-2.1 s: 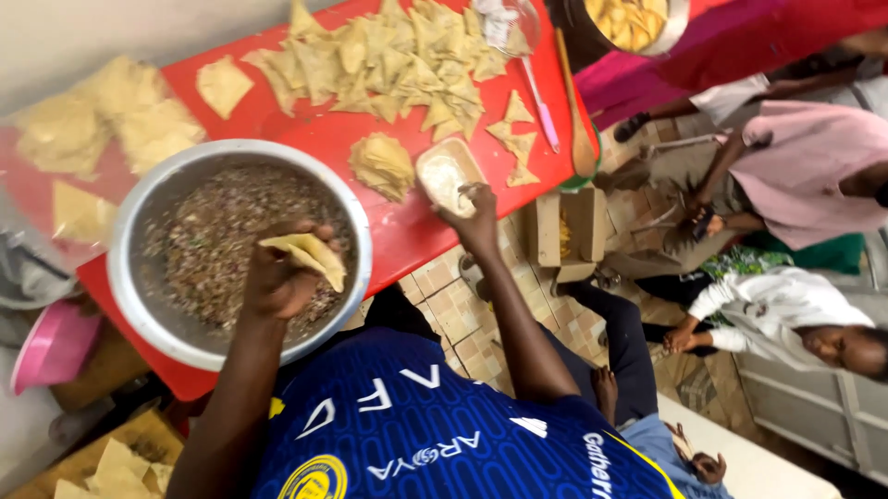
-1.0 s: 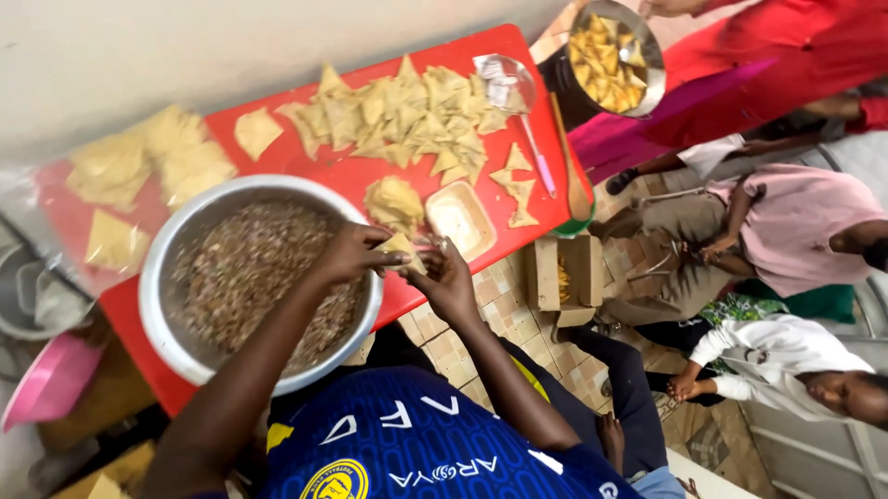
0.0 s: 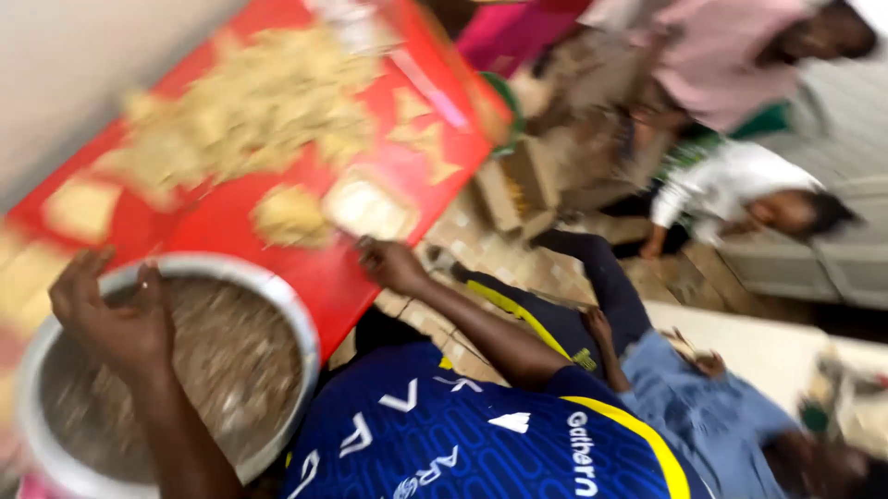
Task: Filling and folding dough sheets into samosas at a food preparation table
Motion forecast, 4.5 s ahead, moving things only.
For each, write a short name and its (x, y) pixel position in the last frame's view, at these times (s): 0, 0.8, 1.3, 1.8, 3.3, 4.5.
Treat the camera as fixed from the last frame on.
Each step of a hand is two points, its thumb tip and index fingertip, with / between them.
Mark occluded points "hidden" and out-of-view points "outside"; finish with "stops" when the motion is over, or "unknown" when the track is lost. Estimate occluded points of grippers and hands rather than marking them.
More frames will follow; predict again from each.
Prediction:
dough wrapper for samosa: hidden hidden hidden (227, 281) (108, 470) (86, 474)
metal filling spoon: (241, 395) (241, 395) (241, 395) hidden hidden (219, 382)
left hand: (144, 262)/(107, 250) (135, 435)/(110, 422) (315, 301)/(301, 264) (239, 299)/(187, 251) (175, 498)/(57, 472) (149, 479)/(36, 454)
right hand: (367, 269)/(354, 253) (314, 196)/(306, 183) (298, 165)/(275, 153) (228, 261)/(220, 227) outside (215, 431)/(216, 432)

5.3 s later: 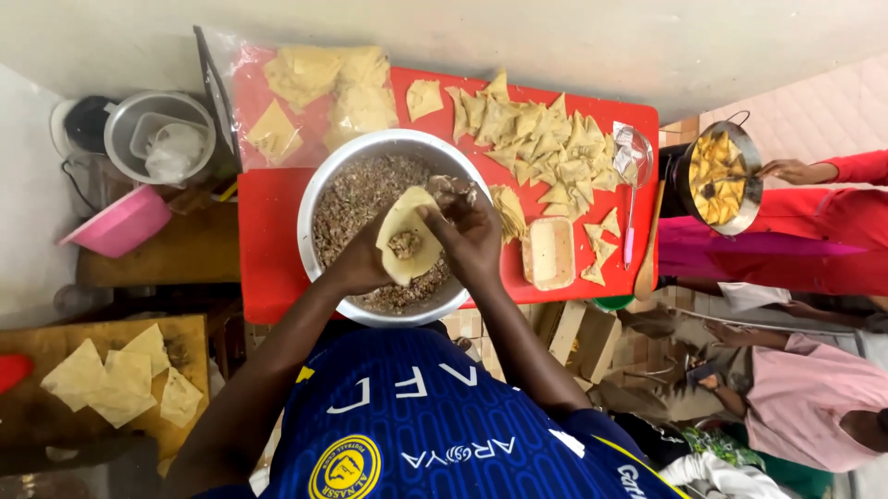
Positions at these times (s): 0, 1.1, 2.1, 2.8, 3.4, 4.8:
dough wrapper for samosa: (408, 236) (417, 227) (476, 229) (473, 226) (471, 202) hidden
left hand: (417, 276)/(414, 196) (425, 245)/(437, 234) (476, 233)/(476, 218) (476, 245)/(481, 219) (467, 202)/(465, 183) (488, 184)/(489, 168)
right hand: (420, 216)/(440, 193) (439, 237)/(469, 186) (533, 296)/(544, 281) (552, 253)/(570, 247) (486, 236)/(501, 233) (507, 208)/(515, 189)

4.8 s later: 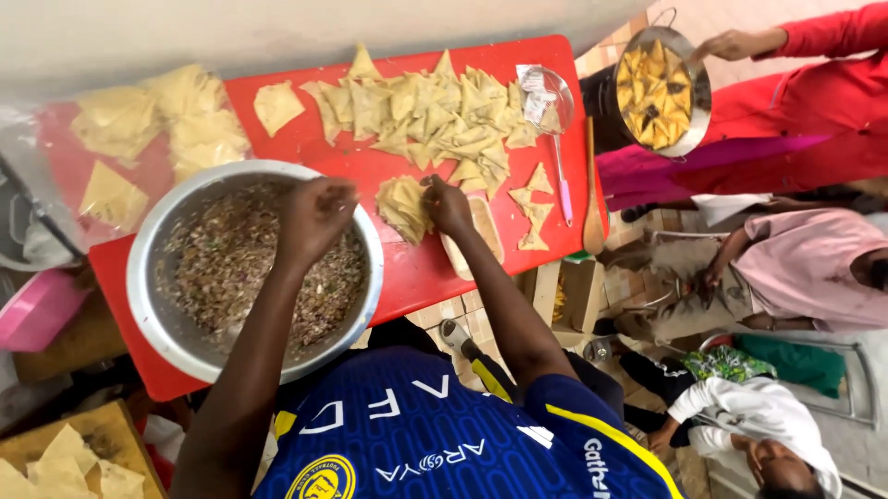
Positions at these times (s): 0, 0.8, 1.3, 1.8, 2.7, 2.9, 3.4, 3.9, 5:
dough wrapper for samosa: hidden (406, 199) (382, 216) (347, 240) (239, 335) (230, 314) (191, 327) (186, 318) (244, 291)
metal filling spoon: (293, 238) (293, 238) (293, 238) (293, 238) hidden hidden hidden hidden (247, 277)
left hand: (357, 203)/(354, 185) (424, 264)/(424, 256) (454, 266)/(449, 223) (348, 262)/(338, 213) (276, 369)/(241, 289) (252, 355)/(215, 284) (208, 371)/(174, 291) (202, 360)/(169, 285) (257, 325)/(235, 265)
right hand: (422, 203)/(426, 180) (421, 204)/(417, 190) (465, 164)/(459, 138) (358, 240)/(363, 208) (214, 300)/(211, 297) (206, 251)/(214, 250) (318, 245)/(315, 242) (340, 271)/(339, 266) (303, 278)/(306, 277)

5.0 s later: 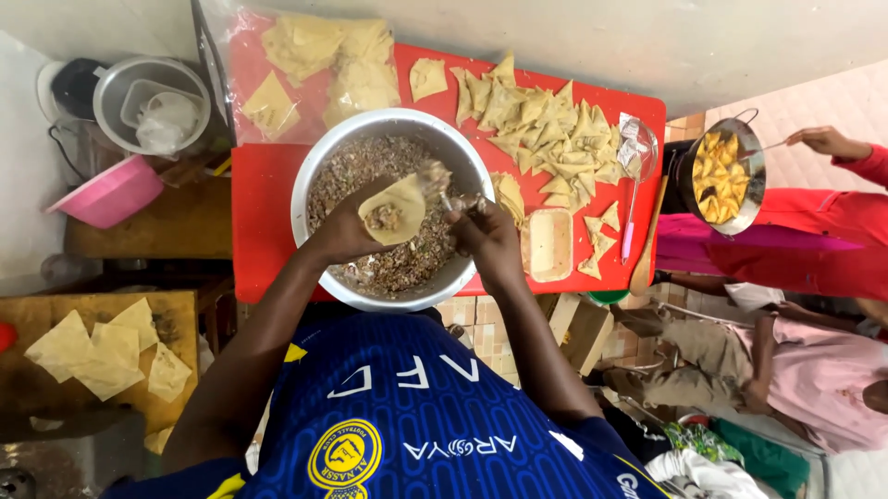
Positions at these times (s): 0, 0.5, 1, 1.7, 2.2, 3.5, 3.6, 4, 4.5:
dough wrapper for samosa: (393, 212) (401, 216) (401, 192) (431, 241) (460, 218) (484, 199) (476, 177) (529, 209) hidden
left hand: (393, 245)/(393, 188) (414, 258)/(414, 204) (416, 236)/(411, 214) (452, 254)/(461, 232) (466, 218)/(467, 205) (475, 205)/(478, 186) (460, 187)/(462, 174) (524, 222)/(530, 212) (568, 147)/(565, 128)
right hand: (453, 215)/(454, 216) (424, 195)/(440, 167) (420, 234)/(416, 195) (449, 243)/(447, 233) (529, 247)/(538, 237) (472, 230)/(504, 190) (492, 212)/(502, 210) (528, 223)/(556, 211) (558, 250)/(568, 235)

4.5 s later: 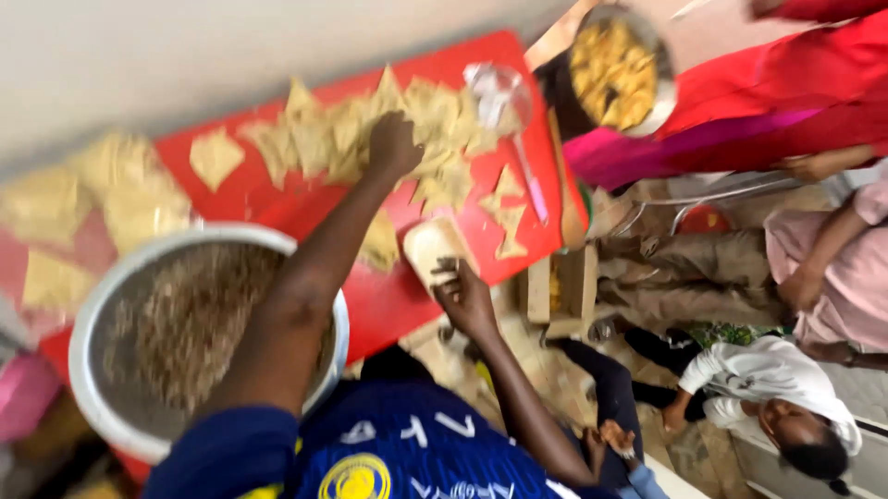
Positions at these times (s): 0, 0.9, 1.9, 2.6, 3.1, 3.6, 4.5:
dough wrapper for samosa: hidden hidden (369, 225) (318, 263) (235, 315) (172, 383) (134, 424)
left hand: (423, 145)/(412, 124) (279, 327)/(282, 316) (397, 282)/(398, 249) (323, 289)/(312, 238) (236, 333)/(217, 313) (199, 374)/(136, 350) (148, 459)/(116, 395)
right hand: (435, 287)/(442, 262) (380, 246)/(383, 210) (386, 211)/(378, 204) (337, 251)/(342, 227) (245, 308)/(254, 284) (188, 378)/(160, 360) (159, 344)/(176, 311)

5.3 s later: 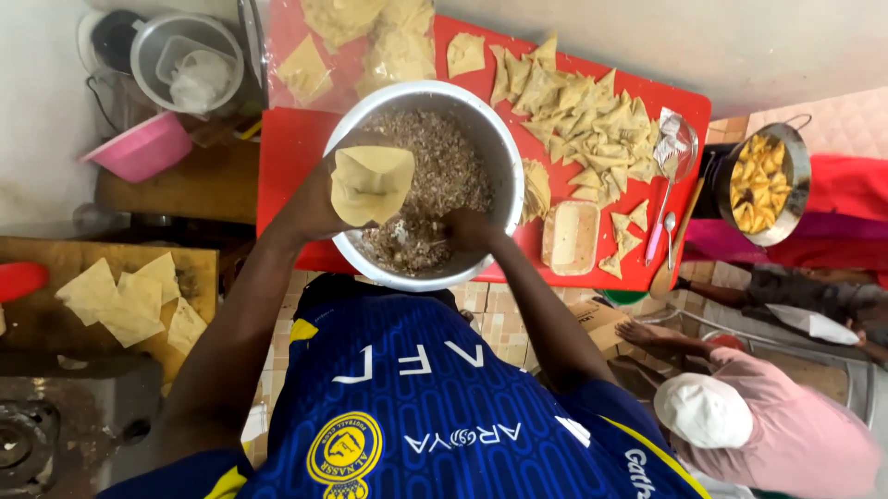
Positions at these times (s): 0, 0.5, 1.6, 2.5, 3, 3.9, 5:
dough wrapper for samosa: (370, 184) (418, 180) (487, 186) (518, 215) (542, 204) (535, 190) (572, 176)
metal filling spoon: (425, 227) (475, 181) hidden hidden hidden hidden hidden
left hand: (379, 227)/(380, 149) (423, 216)/(432, 153) (488, 237)/(486, 205) (527, 256)/(538, 231) (544, 196)/(540, 192) (541, 203)/(543, 184) (578, 185)/(573, 154)
right hand: (443, 237)/(444, 235) (497, 197)/(503, 188) (521, 222)/(520, 218) (532, 228)/(528, 224) (571, 220)/(587, 210) (636, 236)/(642, 231) (557, 201)/(593, 183)

